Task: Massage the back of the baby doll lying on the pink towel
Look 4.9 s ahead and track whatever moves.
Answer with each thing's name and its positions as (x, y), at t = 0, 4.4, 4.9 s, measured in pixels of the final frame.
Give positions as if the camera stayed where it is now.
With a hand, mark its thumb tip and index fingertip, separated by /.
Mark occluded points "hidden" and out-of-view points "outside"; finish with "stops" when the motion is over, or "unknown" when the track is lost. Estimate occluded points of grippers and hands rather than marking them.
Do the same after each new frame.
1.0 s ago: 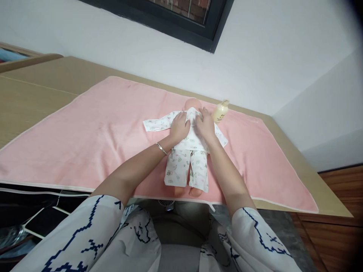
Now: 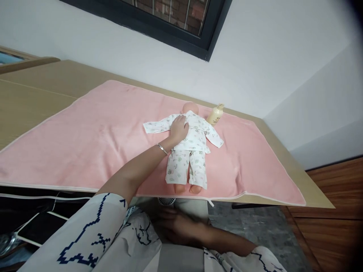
right hand: (163, 235)/(152, 228) (179, 194)/(178, 188) (179, 195)/(177, 190)

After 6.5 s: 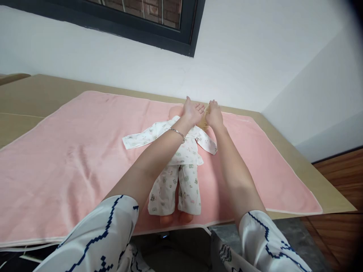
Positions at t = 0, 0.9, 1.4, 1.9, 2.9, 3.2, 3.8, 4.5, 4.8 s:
left hand: (189, 96)/(199, 103) (156, 100)/(177, 100) (171, 131)/(190, 115) (154, 140)/(190, 107) (199, 229)/(223, 153) unknown
right hand: (209, 111)/(211, 100) (152, 129)/(158, 109) unknown

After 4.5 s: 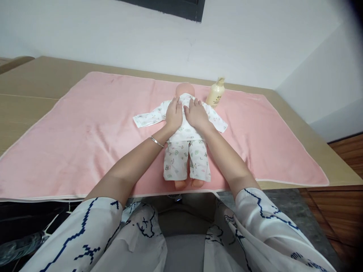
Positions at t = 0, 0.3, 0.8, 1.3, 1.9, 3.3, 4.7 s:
left hand: (180, 100)/(181, 97) (180, 101)/(181, 97) (181, 102)/(182, 99) (184, 104)/(182, 99) (188, 107)/(184, 101) (182, 103)/(182, 100) (182, 103)/(182, 101)
right hand: (184, 107)/(189, 99) (185, 105)/(186, 98) (185, 103)/(185, 99) (185, 107)/(186, 100) (188, 108)/(188, 110) (189, 103)/(188, 109) (191, 103)/(190, 107)

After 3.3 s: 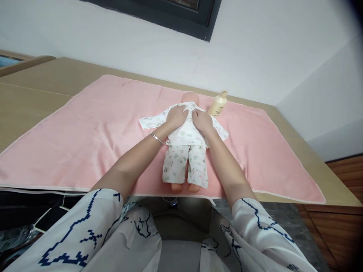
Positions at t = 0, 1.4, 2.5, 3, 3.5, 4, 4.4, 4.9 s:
left hand: (187, 110)/(187, 108) (187, 110)/(187, 108) (188, 115)/(189, 114) (191, 117)/(187, 111) (185, 112)/(185, 109) (191, 116)/(190, 114) (189, 113)/(186, 106) (187, 111)/(187, 105)
right hand: (193, 111)/(192, 116) (195, 110)/(194, 115) (193, 113)/(195, 109) (195, 113)/(192, 112) (192, 116)/(192, 113) (196, 111)/(194, 107) (193, 114)/(191, 114) (193, 109)/(192, 101)

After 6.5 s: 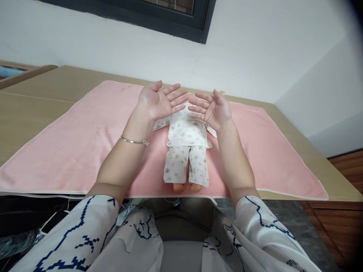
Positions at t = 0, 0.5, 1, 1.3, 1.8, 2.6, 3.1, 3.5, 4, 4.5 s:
left hand: (163, 82)/(181, 85) (166, 86)/(179, 92) (171, 90)/(185, 96) (178, 92)/(191, 95) (200, 86)/(210, 90) (194, 76)/(208, 81) (172, 79)/(195, 82) (189, 90)/(204, 77) (169, 79)/(187, 75) (188, 97)/(201, 82)
right hand: (216, 84)/(198, 95) (206, 93)/(197, 99) (206, 96)/(198, 101) (211, 92)/(204, 98) (221, 102)/(226, 86) (219, 86)/(221, 72) (165, 118)/(174, 92) (196, 103)/(198, 72) (172, 128)/(174, 88) (198, 114)/(197, 75)

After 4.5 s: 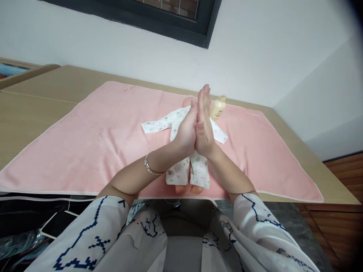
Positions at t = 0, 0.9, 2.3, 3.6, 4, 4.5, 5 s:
baby doll in white patterned pajamas: (189, 159) (188, 139) stops
left hand: (193, 102)/(206, 88) (175, 101)/(181, 105) (181, 113)/(183, 111) (190, 118)/(190, 112) (191, 118)/(191, 115) (189, 115)/(187, 110) (188, 116)/(185, 110)
right hand: (204, 121)/(204, 84) (183, 120)/(177, 116) (190, 120)/(193, 113) (193, 116)/(195, 113) (195, 114)/(195, 113) (193, 116)/(192, 118) (193, 115)/(196, 111)

